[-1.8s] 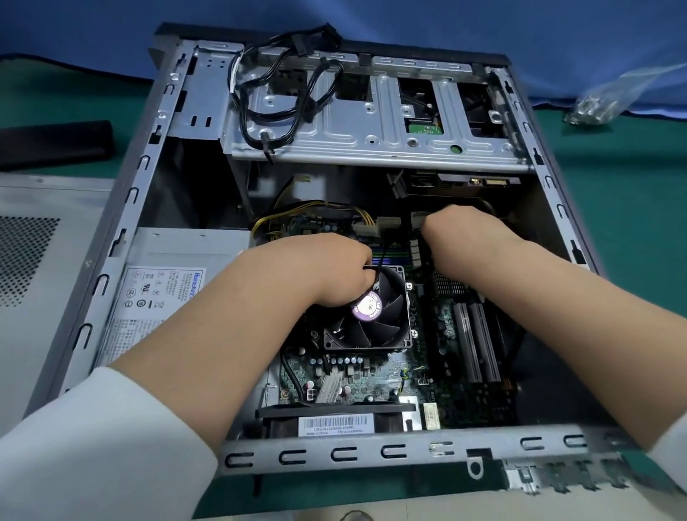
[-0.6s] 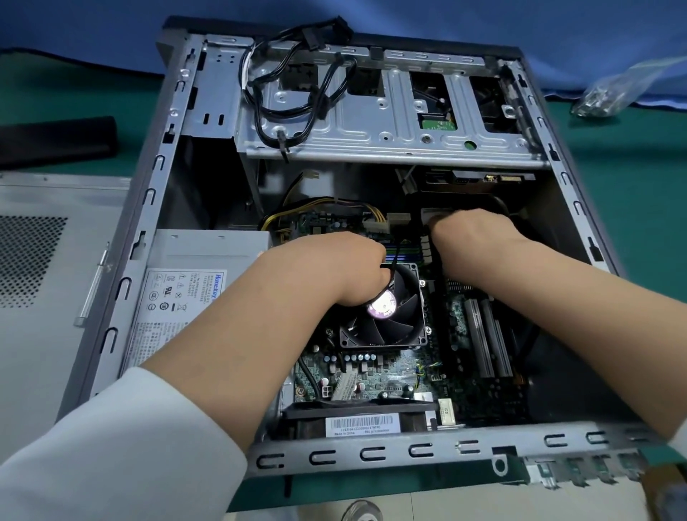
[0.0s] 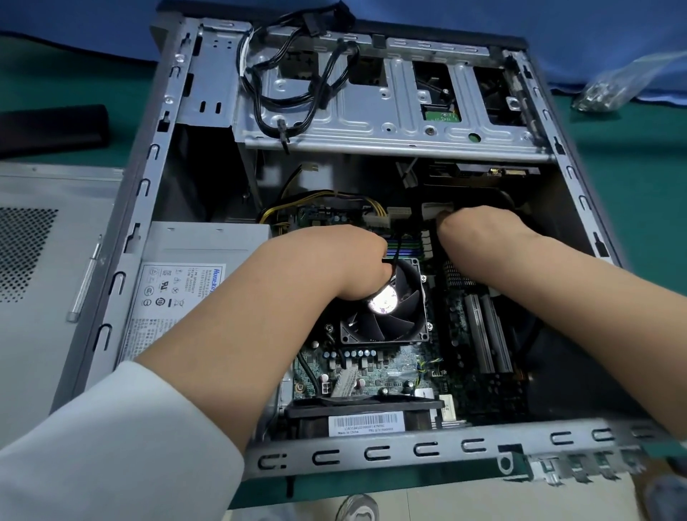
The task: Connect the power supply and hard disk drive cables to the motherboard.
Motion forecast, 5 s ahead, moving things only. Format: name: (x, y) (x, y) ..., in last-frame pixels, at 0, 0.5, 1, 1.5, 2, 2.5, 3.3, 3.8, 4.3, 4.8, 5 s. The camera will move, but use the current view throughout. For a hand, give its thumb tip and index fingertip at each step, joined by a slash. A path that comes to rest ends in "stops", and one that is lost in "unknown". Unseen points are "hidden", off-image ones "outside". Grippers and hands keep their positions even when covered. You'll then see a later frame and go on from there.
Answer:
black SATA drive power cable: (298, 74) (298, 74) (298, 74) (298, 74) (298, 74) (298, 74) (298, 74) (298, 80) (377, 109) (386, 129) (375, 125)
left hand: (391, 256)/(377, 257) (391, 257)/(376, 258) (391, 258)/(376, 261) (391, 259)/(373, 264) (391, 259)/(375, 263) (391, 259)/(374, 265) (287, 217)/(277, 246) (273, 209)/(261, 249) (273, 204)/(279, 239) (379, 78)/(356, 123) (317, 105)/(345, 108)
right hand: (462, 231)/(451, 230) (459, 237)/(449, 228) (456, 238)/(444, 222) (462, 233)/(446, 223) (458, 232)/(442, 227) (468, 236)/(452, 235) (460, 265)/(449, 238) (299, 71)/(325, 114) (429, 132)/(416, 147) (384, 177)/(389, 186) (436, 114)/(423, 124)

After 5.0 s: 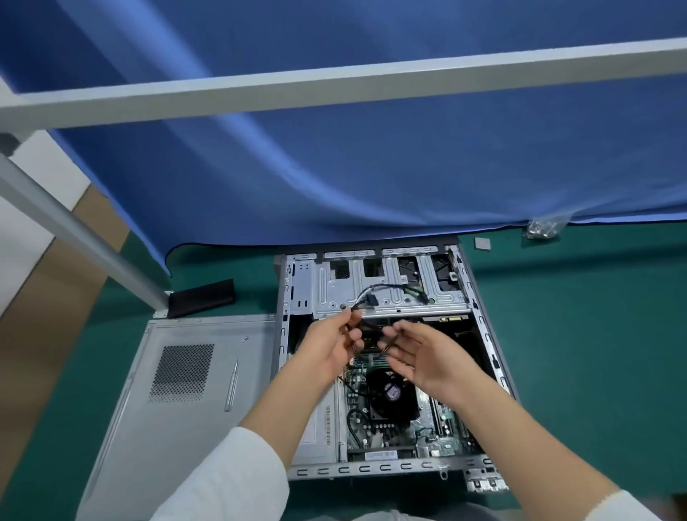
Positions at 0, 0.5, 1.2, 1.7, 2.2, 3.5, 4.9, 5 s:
black SATA drive power cable: (376, 312) (386, 345) (349, 370) (356, 364) (382, 345) (393, 357) (398, 364) (398, 365)
left hand: (350, 313)/(361, 317) (284, 325)/(301, 320) (302, 346)/(324, 338) (347, 348)/(363, 336) (340, 346)/(343, 331) (322, 344)/(326, 342) (343, 355)/(341, 357) (343, 355)/(341, 357)
right hand: (395, 323)/(390, 327) (418, 344)/(406, 332) (389, 353)/(375, 342) (341, 355)/(338, 347) (412, 296)/(402, 312) (474, 319)/(466, 329) (455, 329)/(444, 332) (454, 329)/(442, 334)

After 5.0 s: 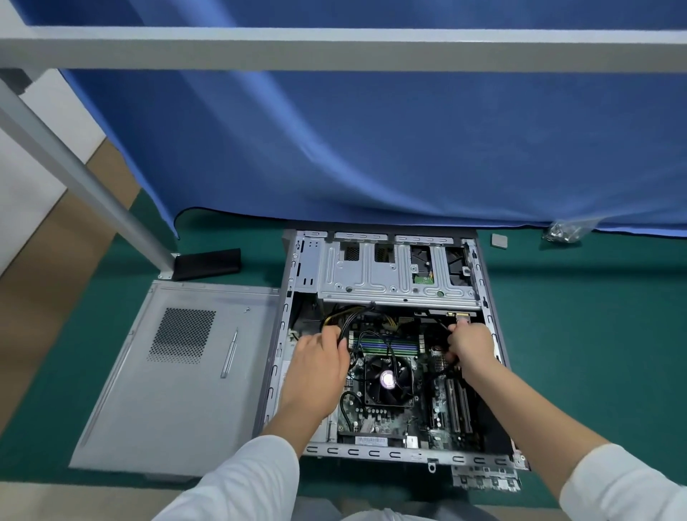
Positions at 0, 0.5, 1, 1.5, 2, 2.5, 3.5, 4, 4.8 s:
black SATA drive power cable: (397, 354) (413, 362) (434, 348) (390, 393) (374, 417) (381, 364) (413, 365) (431, 389) (428, 396)
left hand: (344, 339)/(341, 340) (352, 341)/(352, 346) (398, 349)/(414, 346) (376, 383)/(398, 381) (355, 422)/(374, 436) (364, 371)/(362, 365) (375, 389)/(365, 375) (392, 397)/(385, 382) (375, 369)/(373, 365)
right hand: (459, 325)/(446, 328) (454, 333)/(461, 334) (441, 330)/(433, 317) (394, 376)/(388, 382) (407, 389)/(427, 360) (391, 354)/(395, 341) (455, 361)/(446, 350) (461, 395)/(450, 394) (439, 375)/(400, 361)

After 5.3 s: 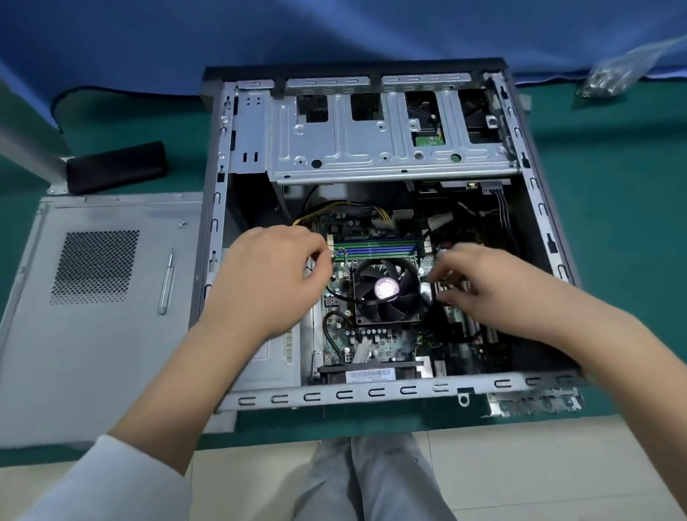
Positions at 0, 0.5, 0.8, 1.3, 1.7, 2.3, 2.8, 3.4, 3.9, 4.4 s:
black SATA drive power cable: (451, 312) (457, 329) stops
yellow and black power supply cable with white connector: (343, 203) (343, 203) (343, 203) (367, 215) (359, 213) (361, 203) (364, 202) (373, 211) (381, 215) (371, 213)
left hand: (327, 250)/(321, 263) (332, 252)/(335, 259) (332, 252)/(339, 256) (360, 238)/(353, 216) (360, 242)/(351, 233) (359, 215)/(362, 199) (362, 215)/(361, 201) (373, 208)/(375, 205) (363, 219)/(361, 210) (378, 227)/(376, 222)
right hand: (431, 293)/(422, 276) (391, 276)/(390, 268) (364, 244)/(378, 242) (374, 228)/(381, 224) (372, 229)/(367, 228) (376, 240)/(380, 227) (392, 240)/(371, 227) (388, 228)/(395, 207) (409, 218)/(398, 213) (417, 221)/(403, 209)

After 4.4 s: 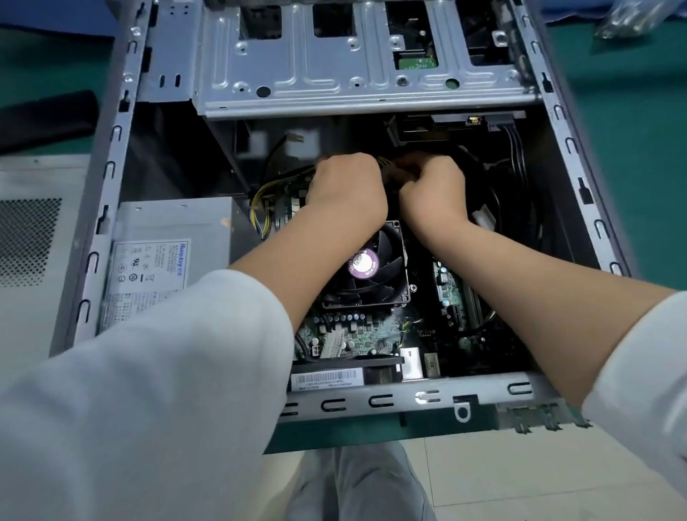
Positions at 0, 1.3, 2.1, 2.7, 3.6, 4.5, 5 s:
yellow and black power supply cable with white connector: (343, 162) (312, 143) (347, 158) (342, 150) (322, 139) (328, 156) (336, 155)
left hand: (356, 187)/(355, 183) (366, 190)/(328, 168) (305, 183)/(299, 148) (318, 184)/(331, 184) (339, 176)/(340, 156) (360, 169)/(348, 163) (311, 177)/(309, 133)
right hand: (406, 181)/(389, 167) (370, 172)/(360, 158) (398, 177)/(385, 171) (386, 177)/(377, 160) (363, 173)/(354, 150) (348, 194)/(345, 175) (374, 177)/(374, 181)

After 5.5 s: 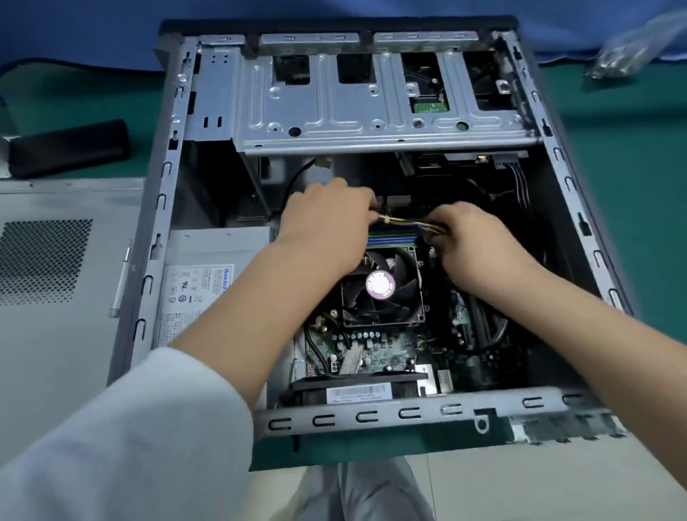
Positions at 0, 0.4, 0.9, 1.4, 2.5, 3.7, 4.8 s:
yellow and black power supply cable with white connector: (386, 219) (365, 196) (352, 184) (346, 183) (349, 182) (360, 185) (355, 185)
left hand: (371, 204)/(370, 193) (333, 215)/(338, 198) (344, 229)/(338, 213) (343, 235)/(350, 220) (344, 231)/(354, 226) (374, 216)/(368, 213) unknown
right hand: (433, 237)/(420, 222) (415, 212)/(401, 197) (415, 199)/(400, 182) (402, 191)/(391, 176) (404, 196)/(388, 180) (422, 205)/(412, 206) (420, 196)/(411, 196)

